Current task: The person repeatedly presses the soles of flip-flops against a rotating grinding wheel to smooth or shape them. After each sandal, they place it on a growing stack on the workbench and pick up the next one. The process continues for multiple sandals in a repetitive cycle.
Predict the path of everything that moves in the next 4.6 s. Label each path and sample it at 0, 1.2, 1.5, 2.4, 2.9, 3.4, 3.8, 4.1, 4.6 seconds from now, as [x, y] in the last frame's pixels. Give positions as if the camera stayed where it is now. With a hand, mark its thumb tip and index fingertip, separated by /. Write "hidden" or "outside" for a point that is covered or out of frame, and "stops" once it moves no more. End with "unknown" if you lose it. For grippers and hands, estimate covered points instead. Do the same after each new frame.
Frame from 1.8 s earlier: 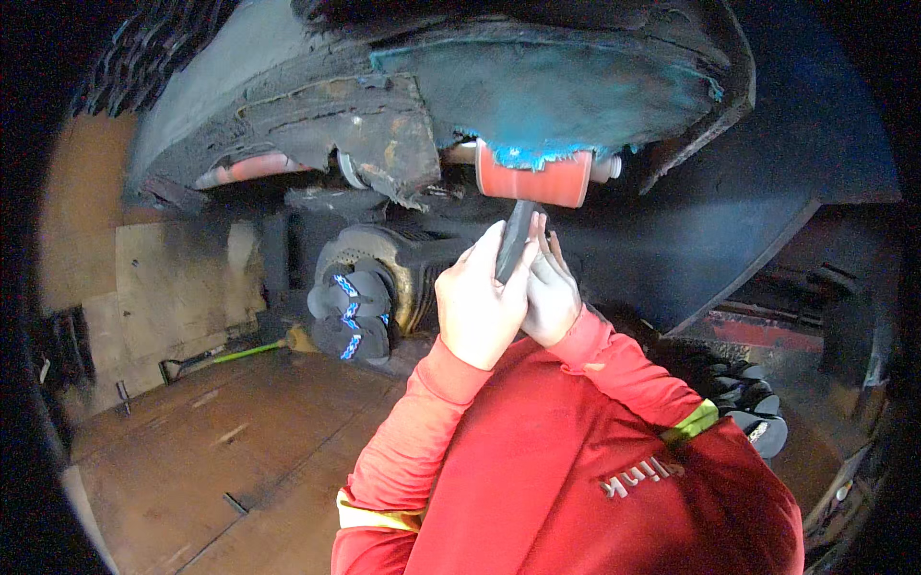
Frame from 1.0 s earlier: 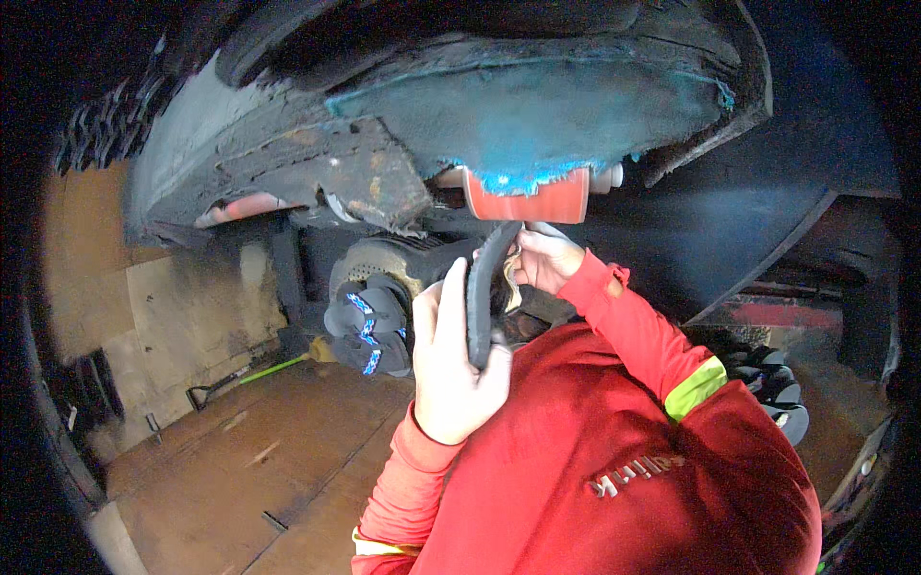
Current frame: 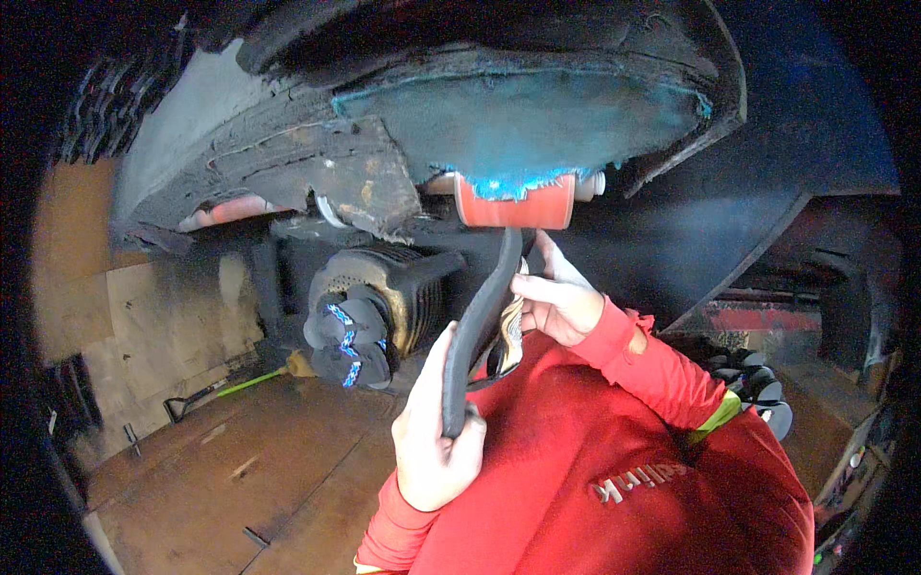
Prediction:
black flip-flop with beige strap: [482, 319] [517, 266] [509, 263] [510, 254] [516, 266] [475, 269] [492, 263] [484, 264] [482, 315]
left hand: [461, 413]/[438, 340] [531, 275]/[509, 245] [513, 267]/[496, 251] [529, 254]/[512, 247] [523, 283]/[503, 252] [482, 283]/[467, 257] [499, 262]/[492, 248] [491, 266]/[487, 252] [465, 372]/[455, 334]
right hand: [518, 288]/[525, 227] [516, 303]/[515, 254] [498, 334]/[496, 280] [517, 301]/[508, 269] [530, 282]/[527, 254] [515, 240]/[503, 213] [529, 242]/[515, 232] [524, 239]/[508, 233] [522, 276]/[505, 239]

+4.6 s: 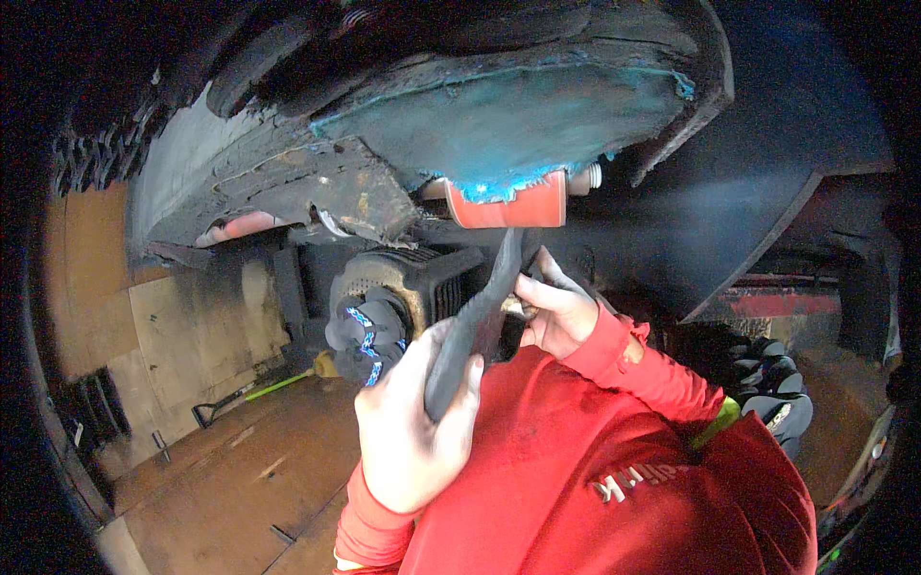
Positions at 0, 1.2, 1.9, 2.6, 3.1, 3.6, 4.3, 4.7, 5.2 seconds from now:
black flip-flop with beige strap: [482, 316] [510, 347] [510, 293] [512, 262] [519, 268] [515, 258] [530, 257] [346, 416] hidden
left hand: [463, 375]/[452, 337] [481, 446]/[464, 411] [508, 351]/[481, 310] [525, 252]/[513, 253] [530, 279]/[507, 245] [526, 240]/[503, 228] [538, 273]/[516, 236] [290, 415]/[281, 399] unknown
right hand: [524, 275]/[508, 237] [523, 323]/[531, 247] [518, 317]/[524, 247] [518, 351]/[506, 275] [528, 319]/[510, 271] [521, 319]/[505, 266] [547, 296]/[530, 257] [473, 441]/[426, 416] unknown

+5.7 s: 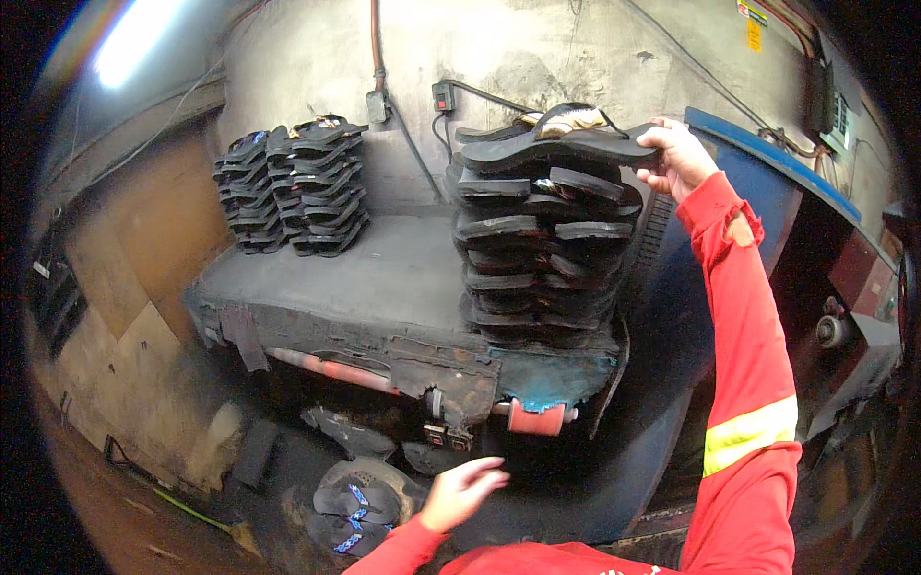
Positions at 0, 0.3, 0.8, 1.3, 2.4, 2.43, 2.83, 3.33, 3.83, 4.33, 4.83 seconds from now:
black flip-flop with blue patterned strap: [357, 500] [357, 500] [357, 500] [357, 500] [459, 528] [458, 532] [410, 572] [471, 520] [498, 495] [516, 458] [516, 457]
left hand: [497, 480]/[499, 462] [404, 512]/[408, 511] [411, 518]/[416, 518] [340, 549]/[342, 552] [437, 519]/[429, 506] [436, 525]/[428, 514] [390, 566]/[385, 561] [448, 511]/[446, 500] [501, 482]/[494, 474] [528, 448]/[519, 449] [526, 453]/[518, 440]
right hand: [631, 131]/[646, 116] [632, 142]/[640, 136] [628, 135]/[630, 136] [590, 362]/[593, 331] [518, 552]/[522, 530] [526, 556]/[530, 536] outside/[582, 567] [540, 560]/[539, 550] [494, 529]/[515, 476] [508, 489]/[519, 457] [512, 484]/[515, 457]

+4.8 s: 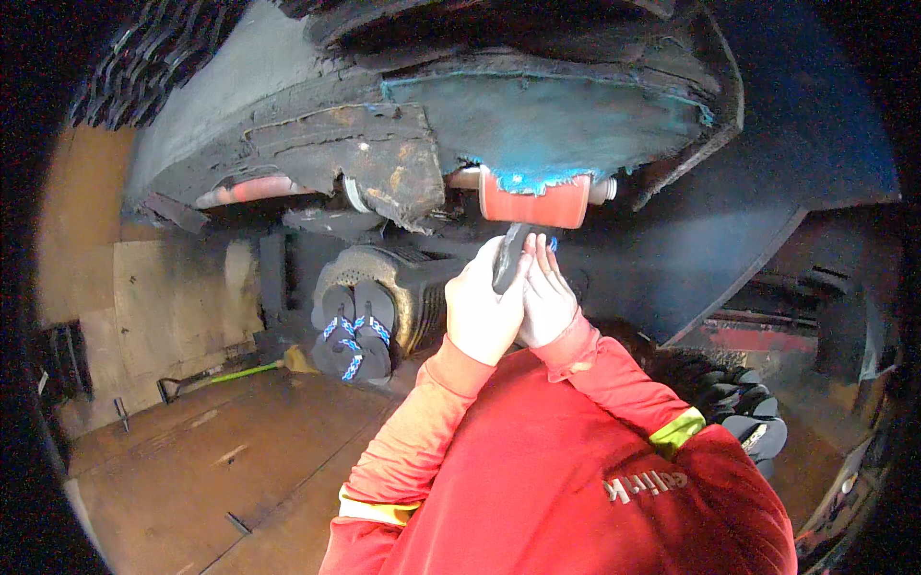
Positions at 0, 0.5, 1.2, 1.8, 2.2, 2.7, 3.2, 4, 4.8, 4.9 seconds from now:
black flip-flop with blue patterned strap: [514, 256] [509, 279] [488, 272] [492, 296] [495, 315] [501, 330] [525, 279] [541, 264] [540, 279] [537, 263]
left hand: [523, 261]/[509, 235] [501, 301]/[482, 267] [492, 278]/[487, 235] [495, 315]/[480, 256] [463, 392]/[444, 347] [528, 301]/[517, 237] [538, 301]/[518, 243] [550, 275]/[533, 237] [550, 240]/[527, 254] [549, 251]/[534, 249]
right hand: [512, 295]/[512, 255] [551, 261]/[548, 231] [519, 242]/[506, 223] [521, 255]/[518, 215] [528, 294]/[532, 229] [513, 331]/[525, 237] [511, 329]/[531, 243] [548, 310]/[540, 256] [535, 304]/[527, 255] [541, 304]/[535, 259]

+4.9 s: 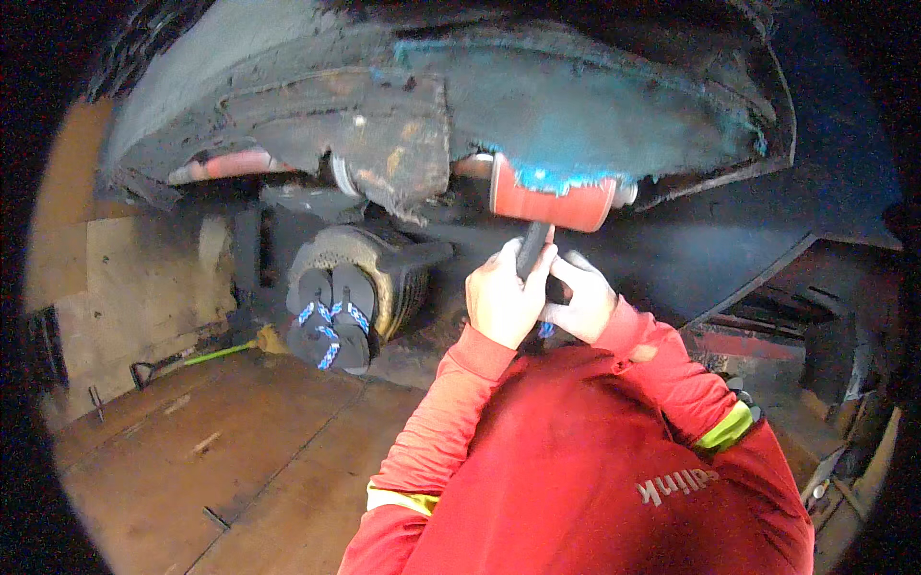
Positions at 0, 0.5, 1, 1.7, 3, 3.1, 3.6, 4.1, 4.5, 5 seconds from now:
black flip-flop with blue patterned strap: [534, 259] [516, 257] [521, 259] [508, 272] [501, 282] [498, 297] [519, 283] [502, 285] [517, 288] [530, 307]
left hand: [552, 250]/[534, 245] [545, 250]/[521, 253] [552, 261]/[538, 248] [502, 298]/[484, 265] [506, 316]/[492, 275] [487, 354]/[471, 308] [517, 336]/[504, 288] [530, 324]/[499, 249] [541, 281]/[530, 243] [541, 321]/[516, 241]
right hand: [535, 302]/[532, 255] [505, 312]/[509, 264] [529, 295]/[520, 260] [559, 276]/[581, 246] [536, 239]/[505, 241] [538, 257]/[507, 247] [549, 236]/[528, 224] [505, 283]/[513, 234] [533, 240]/[510, 230] [537, 260]/[529, 228]

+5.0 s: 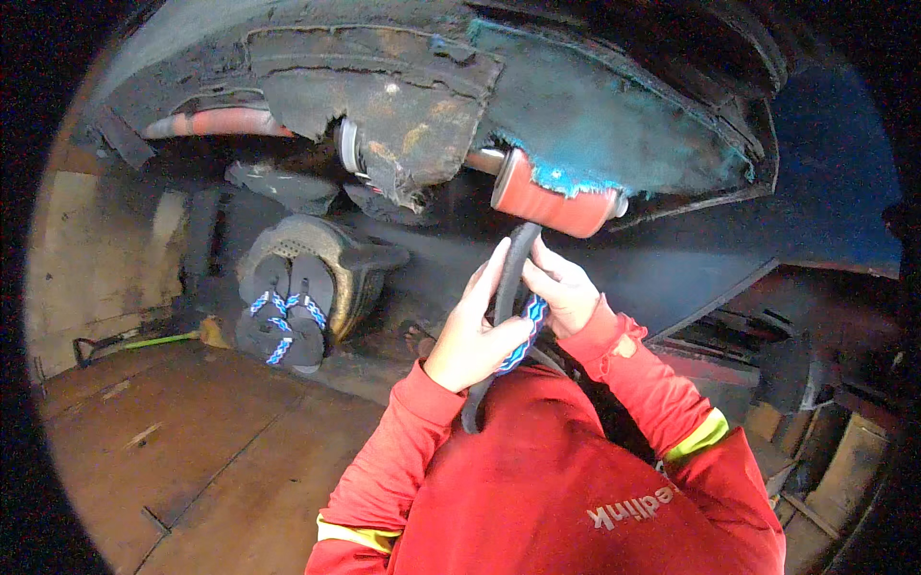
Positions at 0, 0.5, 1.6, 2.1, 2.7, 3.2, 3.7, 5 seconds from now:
black flip-flop with blue patterned strap: [509, 309] [498, 294] [514, 258] [551, 354] hidden hidden hidden hidden
black flip-flop with blue patterned strap: [279, 344] [279, 344] [279, 344] [279, 344] [279, 344] [279, 344] [279, 344] [475, 262]
left hand: [523, 321]/[502, 243] [517, 329]/[496, 272] [536, 269]/[518, 241] [526, 361]/[521, 275] outside/[782, 562] [284, 376]/[298, 366] [279, 343]/[292, 351] [498, 279]/[485, 260]
right hand: [521, 262]/[511, 234] [482, 339]/[512, 265] [498, 309]/[515, 251] [587, 360]/[578, 313] unknown

